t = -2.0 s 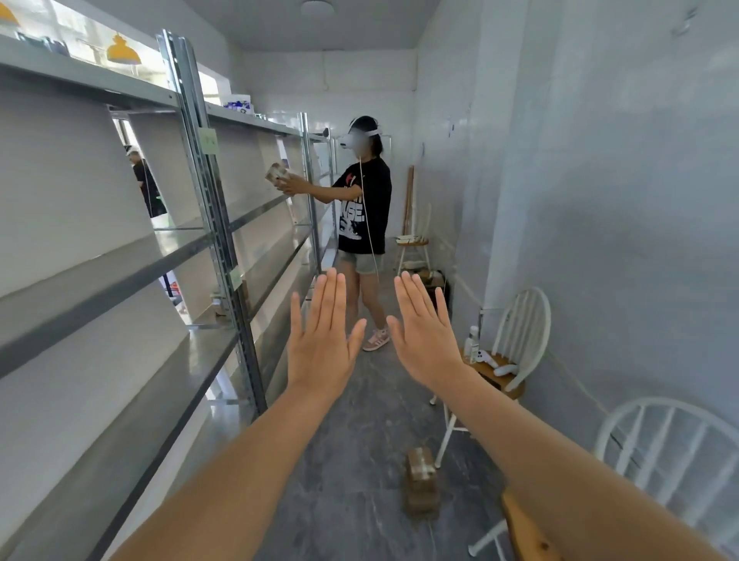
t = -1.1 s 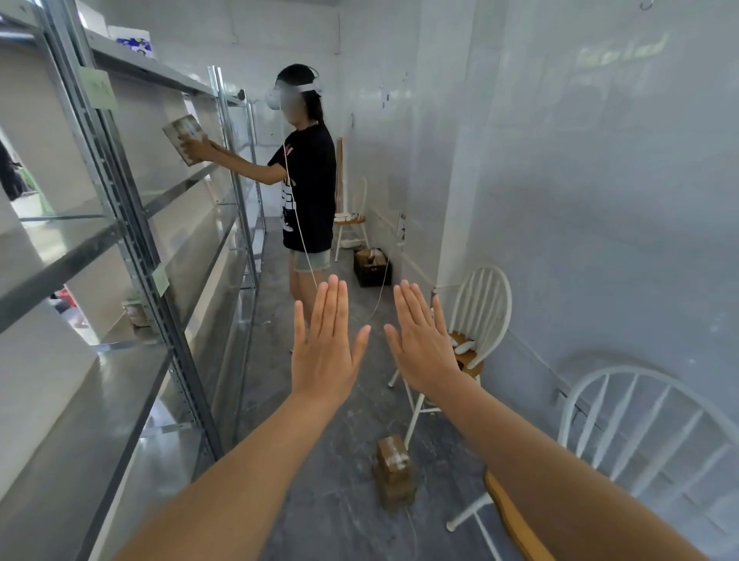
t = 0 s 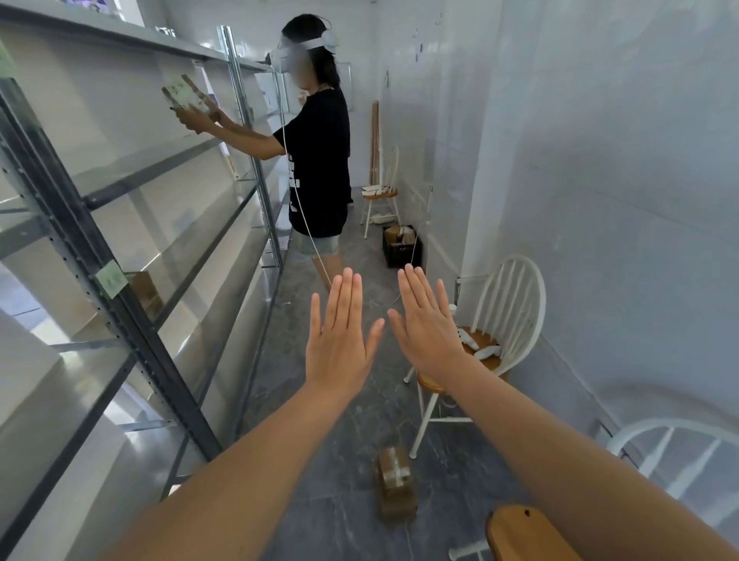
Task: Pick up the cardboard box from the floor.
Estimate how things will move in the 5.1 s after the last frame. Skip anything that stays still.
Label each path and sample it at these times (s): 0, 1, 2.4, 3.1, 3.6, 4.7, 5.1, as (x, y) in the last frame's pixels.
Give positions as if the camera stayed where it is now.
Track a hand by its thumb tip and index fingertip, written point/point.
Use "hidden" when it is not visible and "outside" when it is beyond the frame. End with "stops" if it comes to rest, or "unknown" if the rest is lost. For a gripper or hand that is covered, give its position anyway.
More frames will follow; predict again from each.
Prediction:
small taped cardboard box with green note: (395, 474) (395, 474) (395, 474) (395, 474) (395, 474) (389, 459) (374, 406)
left hand: (378, 317)/(352, 278) (353, 271)/(335, 243) (373, 272)/(357, 256) (379, 332)/(363, 324) (372, 394)/(361, 388) (369, 449)/(380, 457) (353, 402)/(364, 405)
right hand: (393, 307)/(403, 269) (360, 267)/(369, 240) (378, 273)/(381, 256) (385, 336)/(387, 325) (395, 398)/(400, 392) (400, 433)/(402, 450) (385, 383)/(389, 399)

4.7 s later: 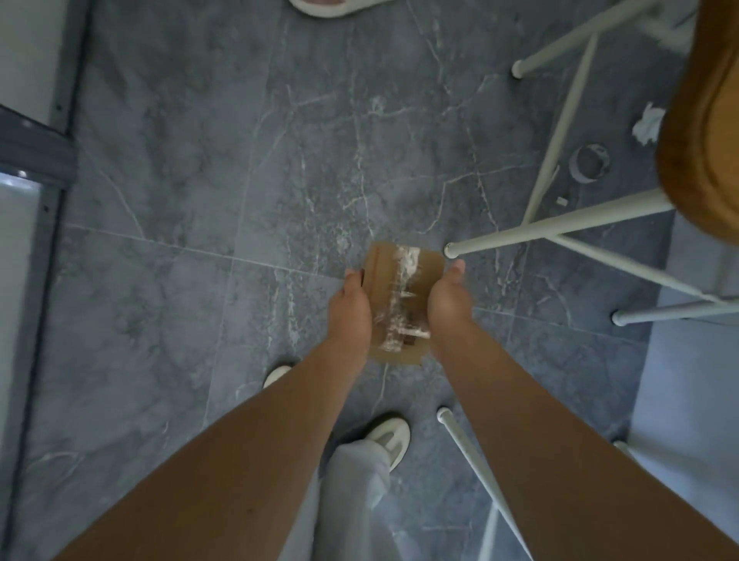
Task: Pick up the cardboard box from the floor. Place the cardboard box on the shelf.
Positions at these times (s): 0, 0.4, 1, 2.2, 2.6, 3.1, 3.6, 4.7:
small taped cardboard box with green note: (400, 298) (409, 206) hidden hidden hidden hidden hidden hidden
left hand: (352, 269)/(379, 284) (295, 161)/(360, 188) unknown
right hand: (456, 260)/(439, 283) (535, 104)/(491, 184) unknown

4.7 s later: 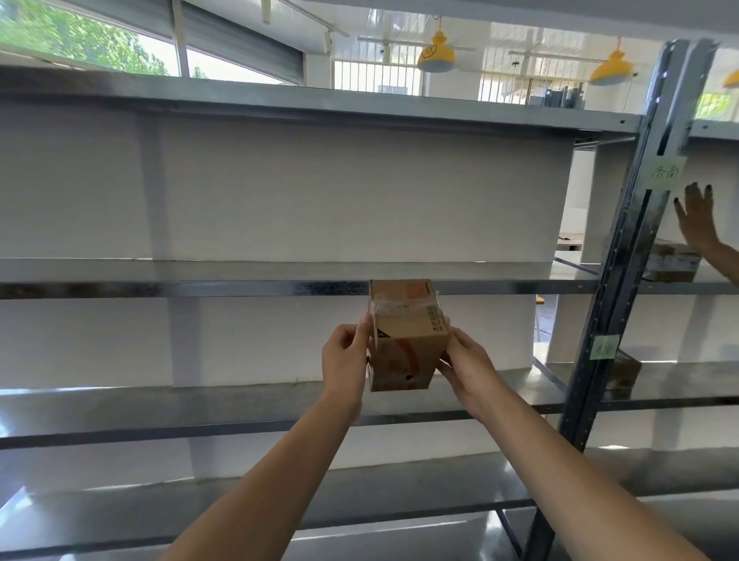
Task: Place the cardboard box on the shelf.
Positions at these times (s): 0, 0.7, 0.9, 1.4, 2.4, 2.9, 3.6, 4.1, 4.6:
small taped cardboard box with green note: (406, 334) (395, 331) (395, 321) (396, 324) (382, 320) (382, 325) (372, 333) (374, 319) (359, 325)
left hand: (366, 316)/(374, 333) (355, 319)/(370, 326) (358, 316)/(375, 333) (365, 333)/(362, 306) (352, 331)/(360, 318) (343, 341)/(360, 322) (330, 345)/(337, 329) (358, 352)/(341, 329) (319, 347)/(300, 337)
right hand: (441, 324)/(423, 328) (428, 331)/(413, 327) (433, 319)/(411, 328) (447, 303)/(414, 312) (416, 329)/(411, 311) (411, 341)/(415, 321) (404, 331)/(399, 324) (391, 331)/(418, 301) (409, 310)/(401, 316)

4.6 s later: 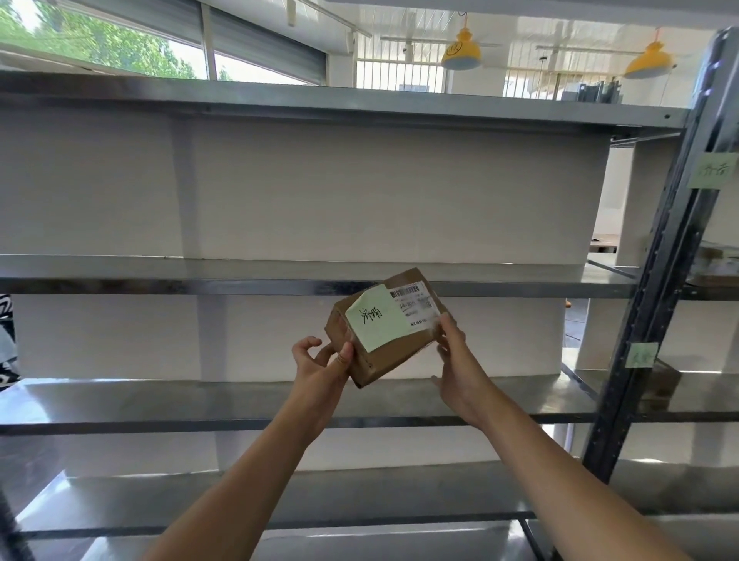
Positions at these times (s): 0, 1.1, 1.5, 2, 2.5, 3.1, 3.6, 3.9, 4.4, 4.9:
small taped cardboard box with green note: (388, 326) (386, 317) (310, 362) (168, 400) outside outside outside outside outside outside
left hand: (347, 347)/(328, 337) (335, 330)/(338, 312) (252, 385)/(257, 365) (77, 453)/(83, 424) outside outside outside outside outside outside
right hand: (440, 312)/(431, 318) (433, 312)/(417, 295) (357, 345)/(337, 331) (237, 367)/(207, 352) (81, 371)/(46, 358) outside outside outside outside outside

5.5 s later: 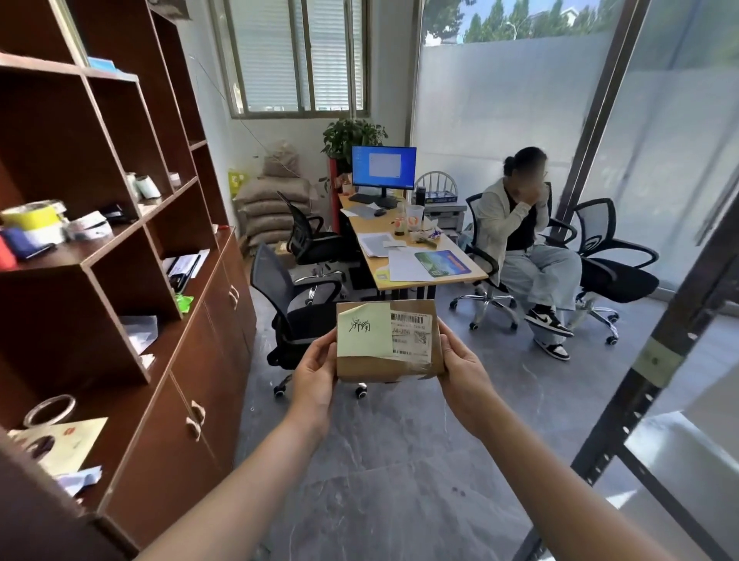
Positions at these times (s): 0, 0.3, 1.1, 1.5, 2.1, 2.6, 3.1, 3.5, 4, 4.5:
small taped cardboard box with green note: (388, 340) (405, 304) (470, 293) (508, 292) (563, 320) (600, 351) (614, 377) (611, 400) (636, 419) (726, 458)
left hand: (339, 344)/(343, 330) (365, 300)/(368, 290) (435, 288)/(439, 278) (470, 287)/(476, 278) (536, 322)/(544, 315) (578, 356)/(589, 352) (587, 376)/(600, 376) (580, 392)/(593, 391) (594, 407)/(606, 406) (665, 433)/(680, 433)
right hand: (440, 339)/(428, 317) (453, 297)/(441, 280) (514, 289)/(505, 275) (551, 295)/(544, 281) (622, 346)/(617, 337) (669, 401)/(668, 390) (678, 429)/(680, 420) (666, 451)/(670, 438) (699, 469)/(704, 457) outside

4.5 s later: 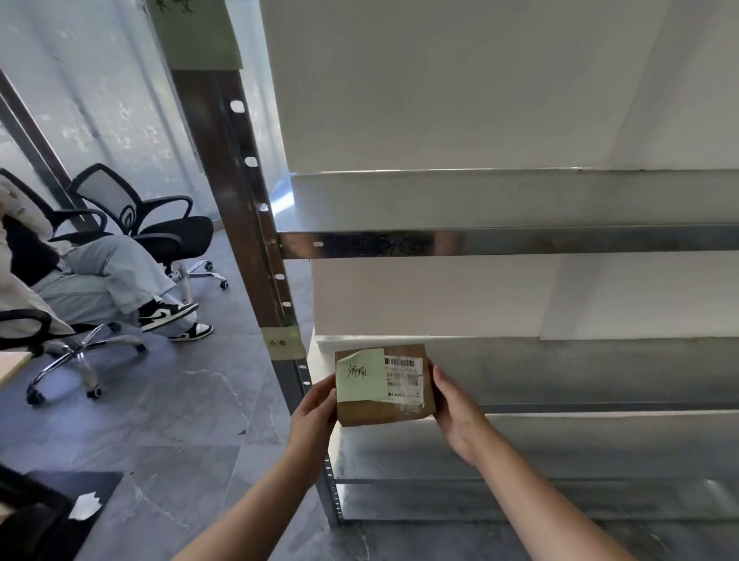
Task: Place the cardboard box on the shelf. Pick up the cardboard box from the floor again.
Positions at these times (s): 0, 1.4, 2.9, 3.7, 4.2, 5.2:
small taped cardboard box with green note: (383, 385) (388, 361) (393, 415) hidden hidden hidden
left hand: (338, 392)/(342, 378) (350, 364)/(365, 360) (704, 365)/(696, 296) outside unknown
right hand: (432, 368)/(414, 362) (422, 357)/(411, 352) outside unknown

